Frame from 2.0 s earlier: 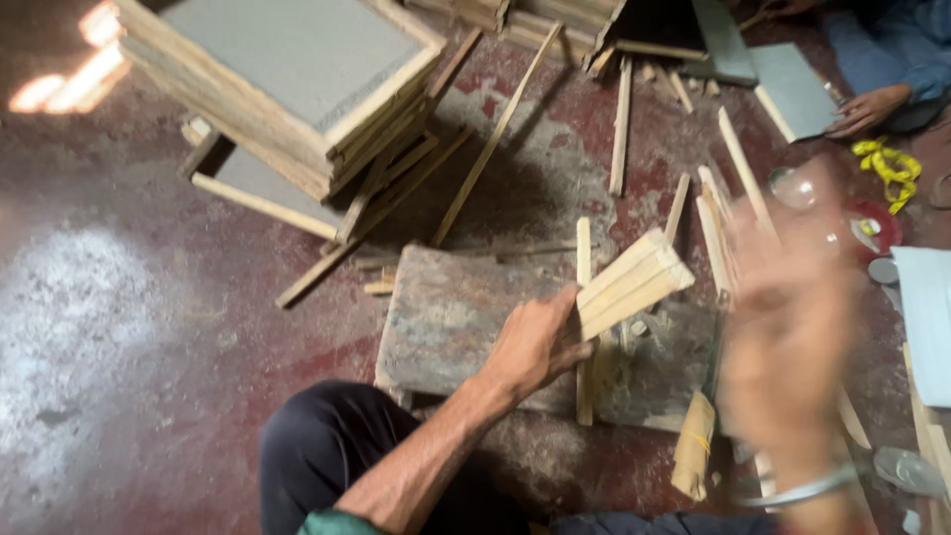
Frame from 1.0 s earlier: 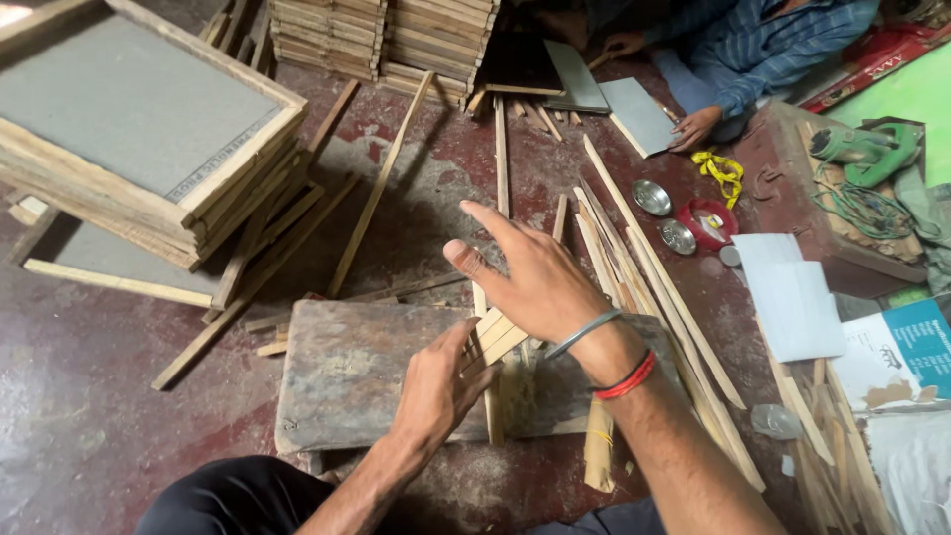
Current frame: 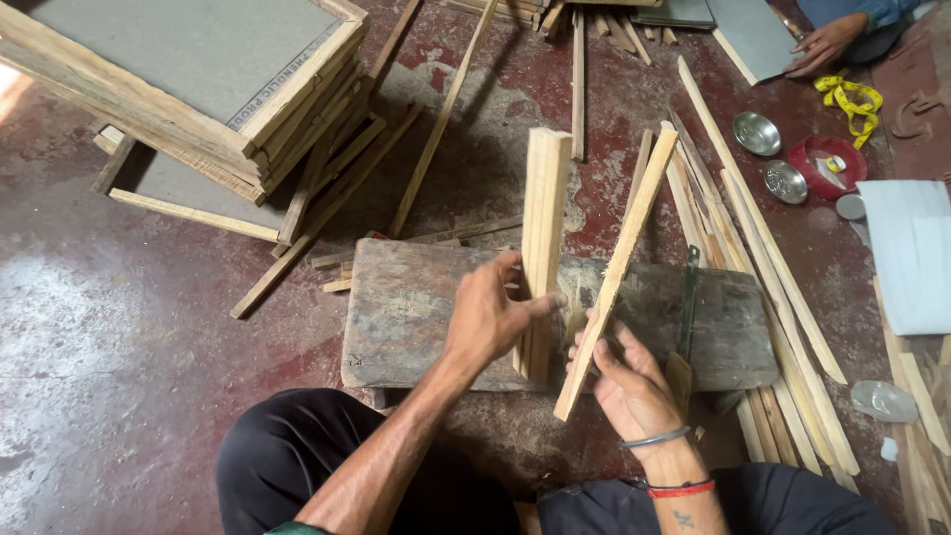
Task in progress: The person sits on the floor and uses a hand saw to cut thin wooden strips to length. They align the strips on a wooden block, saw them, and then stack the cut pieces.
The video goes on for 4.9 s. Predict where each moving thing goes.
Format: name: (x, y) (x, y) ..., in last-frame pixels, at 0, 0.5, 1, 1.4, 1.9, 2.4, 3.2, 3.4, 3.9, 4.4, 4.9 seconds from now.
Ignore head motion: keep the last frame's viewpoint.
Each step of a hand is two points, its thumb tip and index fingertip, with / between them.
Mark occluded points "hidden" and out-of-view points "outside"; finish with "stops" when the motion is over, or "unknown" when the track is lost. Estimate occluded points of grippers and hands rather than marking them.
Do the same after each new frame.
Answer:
bundle of wooden strips: (542, 253) (541, 265) (544, 273) (549, 274) (553, 274) (561, 281) (547, 295) (547, 295) (543, 301) (536, 296) (522, 296)
single wooden strip: (615, 272) (626, 265) (594, 270) (579, 282) (576, 279) (585, 288) (571, 300) (571, 299) (565, 306) (558, 301) (547, 297)
left hand: (555, 302)/(536, 266) (554, 304)/(539, 271) (560, 310)/(540, 277) (562, 312)/(540, 278) (570, 320)/(536, 278) (566, 316)/(556, 286) (563, 312)/(562, 297) (562, 313)/(563, 300) (560, 312)/(558, 299) (555, 303)/(554, 294) (542, 292)/(542, 284)
right hand: (599, 348)/(590, 315) (604, 326)/(601, 297) (571, 352)/(596, 314) (561, 363)/(583, 328) (557, 357)/(580, 323) (563, 361)/(573, 330) (557, 363)/(564, 345) (555, 363)/(561, 345) (552, 363)/(562, 346) (546, 361)/(544, 351) (519, 400)/(527, 380)

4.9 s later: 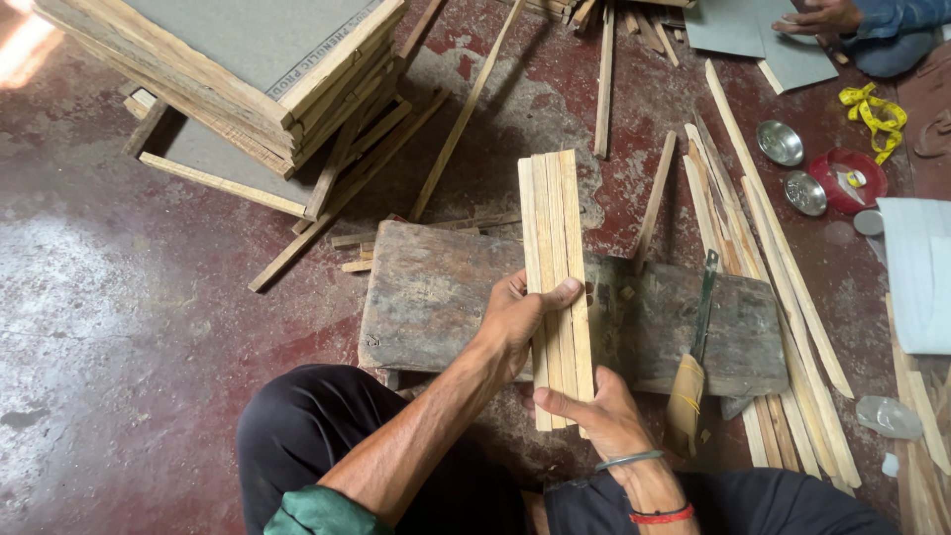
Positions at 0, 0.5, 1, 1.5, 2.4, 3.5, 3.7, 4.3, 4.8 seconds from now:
bundle of wooden strips: (548, 291) (535, 305) (522, 323) (488, 316) (468, 327) (460, 323) stops
single wooden strip: (576, 293) (560, 303) (544, 313) (495, 298) (470, 303) (464, 300) stops
hand saw with yellow handle: (697, 351) (697, 351) (697, 351) (697, 351) (636, 322) (586, 323) stops
left hand: (572, 288)/(569, 281) (552, 291)/(549, 283) (530, 355)/(588, 312) (511, 330)/(525, 304) (514, 351)/(512, 299) (511, 348)/(506, 295) (509, 348)/(507, 294) (551, 348)/(537, 287) (549, 343)/(539, 296)
right hand: (540, 394)/(546, 376) (549, 392)/(542, 371) (573, 403)/(568, 377) (636, 328)/(642, 307) (616, 370)/(629, 343) (571, 350)/(581, 352) (565, 350)/(578, 347) (558, 354)/(570, 348) (561, 351)/(578, 340)

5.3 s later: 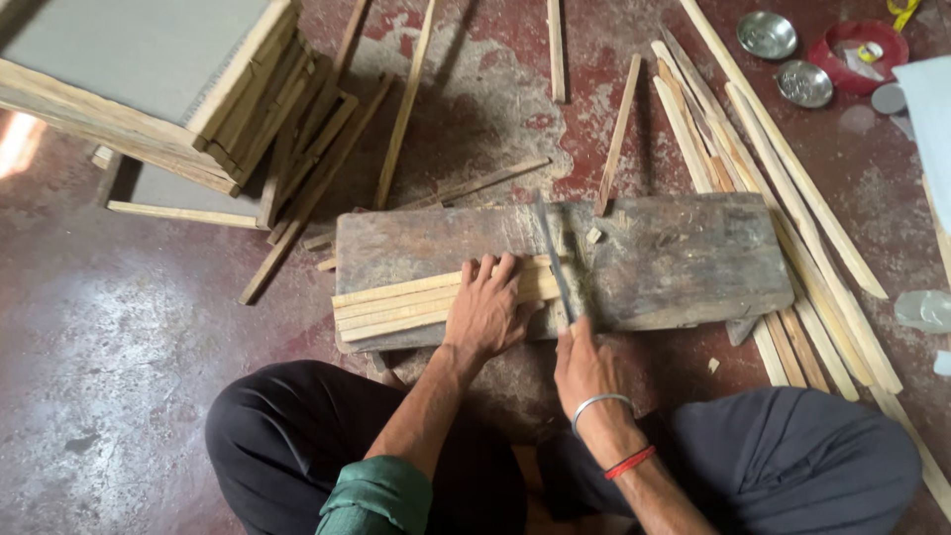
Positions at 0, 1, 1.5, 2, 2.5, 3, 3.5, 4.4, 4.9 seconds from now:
bundle of wooden strips: (447, 305) (447, 305) (446, 302) (449, 294) (448, 295) (460, 291) (455, 294) (460, 292) (466, 284)
single wooden strip: (447, 279) (447, 279) (444, 278) (448, 273) (447, 270) (460, 268) (453, 271) (459, 271) (465, 263)
hand saw with yellow handle: (566, 302) (556, 274) (554, 275) (552, 277) (603, 273) (597, 277) (596, 265) stops
left hand: (541, 303)/(517, 262) (538, 307)/(519, 263) (537, 303)/(516, 263) (536, 300)/(512, 266) (520, 297)/(493, 245) (312, 263)/(338, 284) (320, 270)/(346, 309) (325, 267)/(350, 307) (340, 271)/(360, 284)
right hand: (563, 330)/(576, 331) (555, 299)/(569, 299) (554, 304)/(567, 302) (546, 314)/(564, 310) (594, 301)/(615, 286) (556, 304)/(571, 266) (543, 304)/(559, 267) (532, 283)/(556, 238) (537, 289)/(555, 244)

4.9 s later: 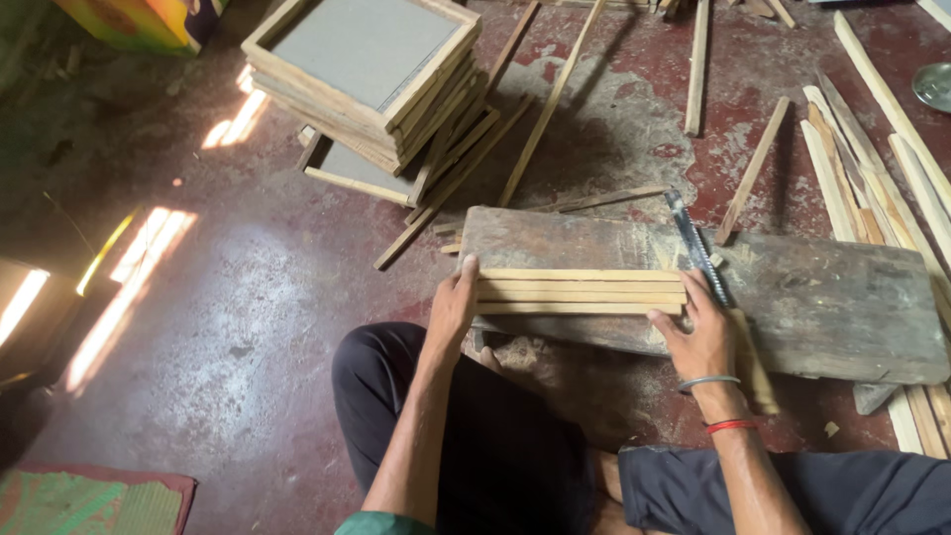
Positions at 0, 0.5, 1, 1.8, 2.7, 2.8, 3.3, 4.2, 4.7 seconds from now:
left hand: (469, 261)/(477, 280) (455, 257)/(469, 254) (451, 264)/(459, 242) (460, 267)/(455, 232) (452, 270)/(452, 233) (457, 270)/(453, 232) (455, 279)/(459, 234) stops
right hand: (651, 315)/(677, 273) (678, 299)/(704, 267) (681, 302)/(700, 272) (570, 301)/(577, 250) (667, 281)/(685, 247) (698, 303)/(726, 267) (691, 303)/(726, 265) (711, 293)/(727, 266) (709, 301)/(729, 275)

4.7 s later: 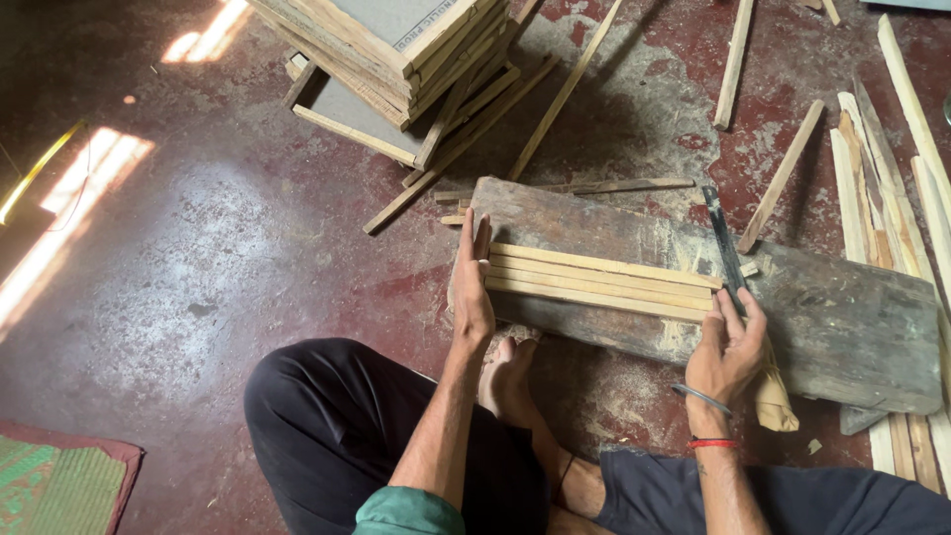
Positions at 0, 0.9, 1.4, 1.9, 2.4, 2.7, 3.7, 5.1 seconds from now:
hand saw with yellow handle: (744, 306) (744, 306) (744, 306) (744, 306) (740, 314) (740, 312) (715, 313) (708, 303)
left hand: (469, 262)/(464, 212) (466, 268)/(465, 210) (462, 262)/(459, 211) (492, 268)/(476, 215) (590, 303)/(609, 249) (583, 286)/(591, 277) (566, 291)/(582, 275) (566, 289)/(584, 272)
right hand: (716, 316)/(742, 291) (708, 316)/(738, 286) (711, 317)/(738, 289) (775, 335)/(793, 321) (767, 351)/(792, 330) (758, 353)/(788, 330) (721, 353)/(742, 326) (715, 335)/(737, 307)

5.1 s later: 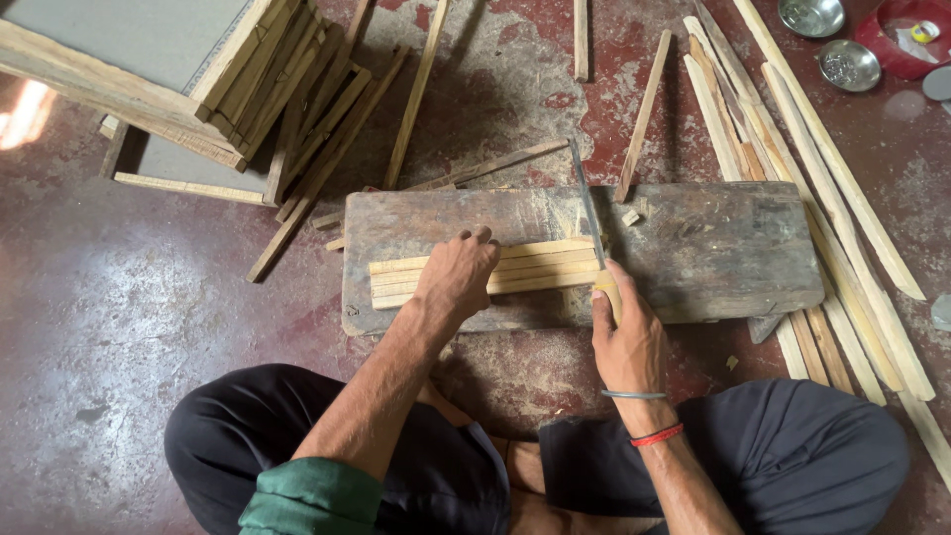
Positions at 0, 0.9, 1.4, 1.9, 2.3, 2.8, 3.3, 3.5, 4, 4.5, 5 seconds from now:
bundle of wooden strips: (484, 278) (484, 274) (484, 277) (490, 285) (488, 295) (489, 299) (525, 322) (526, 257) (587, 94) (574, 88) (574, 88)
single wooden strip: (487, 254) (488, 253) (485, 257) (515, 272) (515, 272) (515, 272) (515, 272) (515, 272) (515, 272) (496, 291) (484, 305)
hand saw with yellow handle: (599, 256) (607, 300) (680, 424) (682, 394) (677, 386) (668, 381) (666, 384) (661, 384) (653, 375) (638, 381) (637, 358)
left hand: (467, 282)/(480, 260) (469, 282)/(479, 260) (464, 287)/(479, 261) (476, 332)/(497, 281) (485, 328)/(500, 280) (492, 319)/(504, 285) (522, 342)/(550, 303) (538, 274)/(561, 234) (626, 96)/(621, 37) (544, 294)/(546, 278) (537, 307)/(538, 289)
right hand: (597, 292)/(611, 259) (597, 347)/(613, 308) (674, 481)/(698, 447) (674, 463)/(694, 432) (676, 456)/(696, 422) (669, 445)/(685, 411) (676, 437)/(693, 410) (655, 419)/(664, 390) (663, 426)/(675, 392) (629, 433)/(646, 396) (628, 420)/(642, 398)

